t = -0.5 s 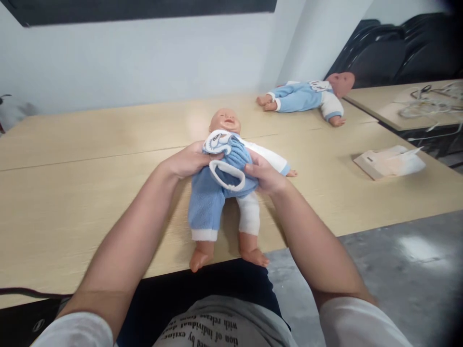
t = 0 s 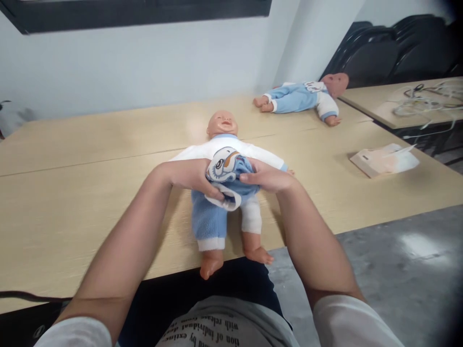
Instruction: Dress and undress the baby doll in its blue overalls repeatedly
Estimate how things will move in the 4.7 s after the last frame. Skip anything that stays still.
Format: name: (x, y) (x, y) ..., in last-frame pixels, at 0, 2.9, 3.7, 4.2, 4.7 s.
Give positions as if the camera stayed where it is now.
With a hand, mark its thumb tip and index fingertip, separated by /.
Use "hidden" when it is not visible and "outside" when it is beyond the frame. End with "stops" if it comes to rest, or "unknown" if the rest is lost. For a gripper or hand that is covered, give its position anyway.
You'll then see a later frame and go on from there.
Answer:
baby doll in white shirt: (227, 173) (222, 164) (227, 164) (227, 163) (231, 160)
blue doll overalls: (223, 185) (239, 199) (249, 202) (246, 195) (242, 175)
left hand: (220, 199)/(232, 186) (241, 187)/(253, 182) (246, 208)/(256, 199) (240, 200)/(248, 194) (282, 224)/(270, 211)
right hand: (237, 178)/(223, 165) (249, 182)/(238, 172) (266, 185)/(254, 177) (273, 167)/(270, 171) (254, 148)/(262, 145)

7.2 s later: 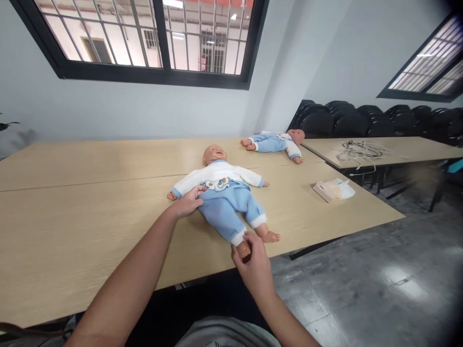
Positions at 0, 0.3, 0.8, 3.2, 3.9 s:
blue doll overalls: (229, 202) (232, 201) (235, 199) (220, 201) (212, 204)
left hand: (207, 201)/(209, 191) (215, 217)/(221, 206) (220, 209)/(217, 211) (239, 258)/(240, 255) (190, 245)/(183, 241)
right hand: (238, 245)/(244, 235) (259, 227)/(263, 223) (268, 215)/(271, 211) (241, 211)/(238, 201) (243, 193)/(245, 189)

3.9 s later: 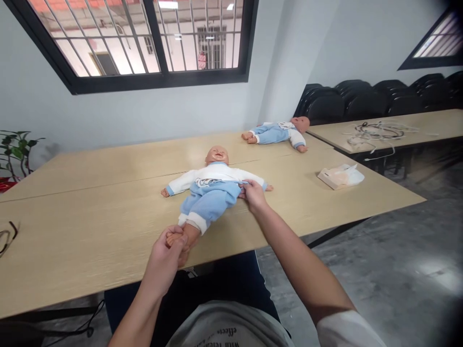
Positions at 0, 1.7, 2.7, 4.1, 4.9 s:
blue doll overalls: (211, 198) hidden (224, 193) (223, 197) (221, 193)
left hand: (187, 233)/(182, 231) (227, 253)/(221, 246) (232, 214)/(225, 210) (201, 184)/(198, 179) (195, 180)/(193, 178)

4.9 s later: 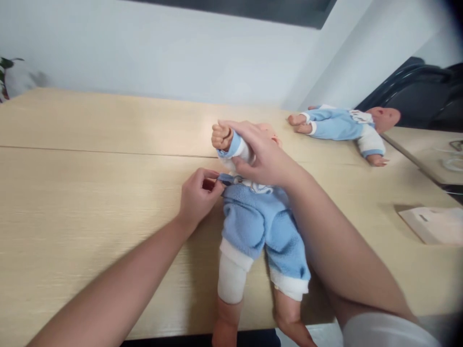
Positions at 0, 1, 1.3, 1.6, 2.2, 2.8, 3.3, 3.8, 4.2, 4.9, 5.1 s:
baby doll in white shirt: (257, 200) (257, 208) (255, 211) (253, 211) (251, 212) (256, 213) (256, 210) (265, 214) (266, 214) (263, 202) (262, 201)
blue doll overalls: (260, 220) (257, 229) (255, 232) (254, 232) (254, 233) (257, 232) (256, 229) (270, 235) (273, 235) (267, 221) (266, 221)
left hand: (218, 182)/(216, 179) (210, 180)/(210, 178) (208, 177)/(204, 174) (212, 177)/(208, 174) (216, 184)/(210, 185) (221, 193)/(216, 196) (215, 203)/(223, 186) (237, 220)/(244, 201) (240, 227)/(242, 209) (224, 197)/(219, 195) (225, 183)/(219, 182)
right hand: (234, 161)/(216, 125) (239, 188)/(221, 193) (223, 186)/(219, 198) (227, 191)/(224, 185) (250, 194)/(251, 197) (237, 192)/(235, 197) (235, 162)/(241, 174) (225, 195)/(232, 192) (216, 190)/(225, 183) (233, 158)/(249, 156) (225, 164)/(241, 161)

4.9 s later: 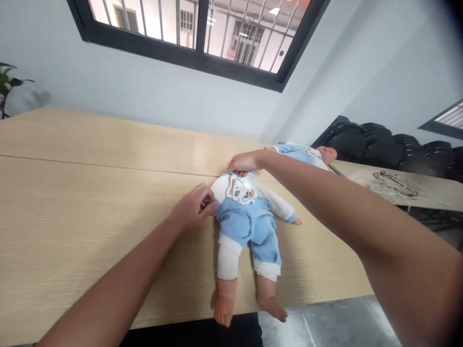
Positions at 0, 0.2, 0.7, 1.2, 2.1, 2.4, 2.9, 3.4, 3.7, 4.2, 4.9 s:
baby doll in white shirt: (245, 206) (244, 207) (241, 208) (237, 207) (233, 207) (230, 203) (229, 203) (228, 204) (234, 205) (238, 206) (238, 207)
blue doll overalls: (247, 220) (247, 220) (244, 221) (240, 220) (235, 221) (233, 217) (233, 216) (233, 216) (235, 220) stops
left hand: (217, 202)/(213, 201) (218, 192)/(212, 193) (215, 201)/(212, 203) (192, 198)/(186, 201) (189, 194)/(185, 197) (187, 194)/(184, 197) (180, 181)/(179, 179) (197, 175)/(193, 171) (245, 190)/(250, 187) (247, 181)/(246, 184) (246, 181)/(244, 184)
right hand: (223, 175)/(234, 174) (217, 179)/(228, 178) (212, 180)/(219, 177) (232, 168)/(237, 171) (222, 170)/(226, 175) (213, 163)/(217, 170) (261, 183)/(261, 187) (277, 215)/(279, 208) (287, 208)/(291, 197) (268, 173)/(275, 163) (262, 186)/(253, 189)

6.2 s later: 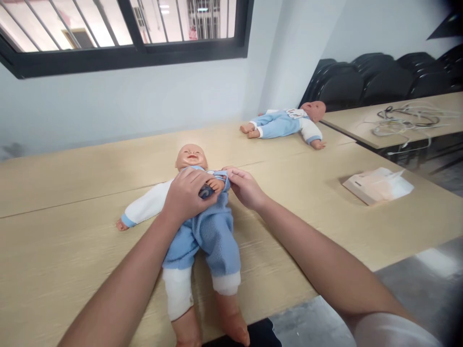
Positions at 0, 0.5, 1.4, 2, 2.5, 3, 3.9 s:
baby doll in white shirt: (200, 214) (201, 212) (205, 216) (203, 212) (210, 217) (211, 223) (210, 225)
blue doll overalls: (204, 227) (204, 226) (202, 235) (200, 231) (208, 236) (216, 242) (210, 238)
left hand: (214, 189)/(213, 183) (211, 189)/(212, 182) (203, 184)/(203, 169) (198, 175)/(195, 162) (220, 188)/(222, 173) (254, 214)/(256, 208) (173, 294)/(177, 277)
right hand: (225, 172)/(222, 177) (228, 170)/(225, 177) (226, 174)/(215, 175) (220, 191)/(216, 191) unknown

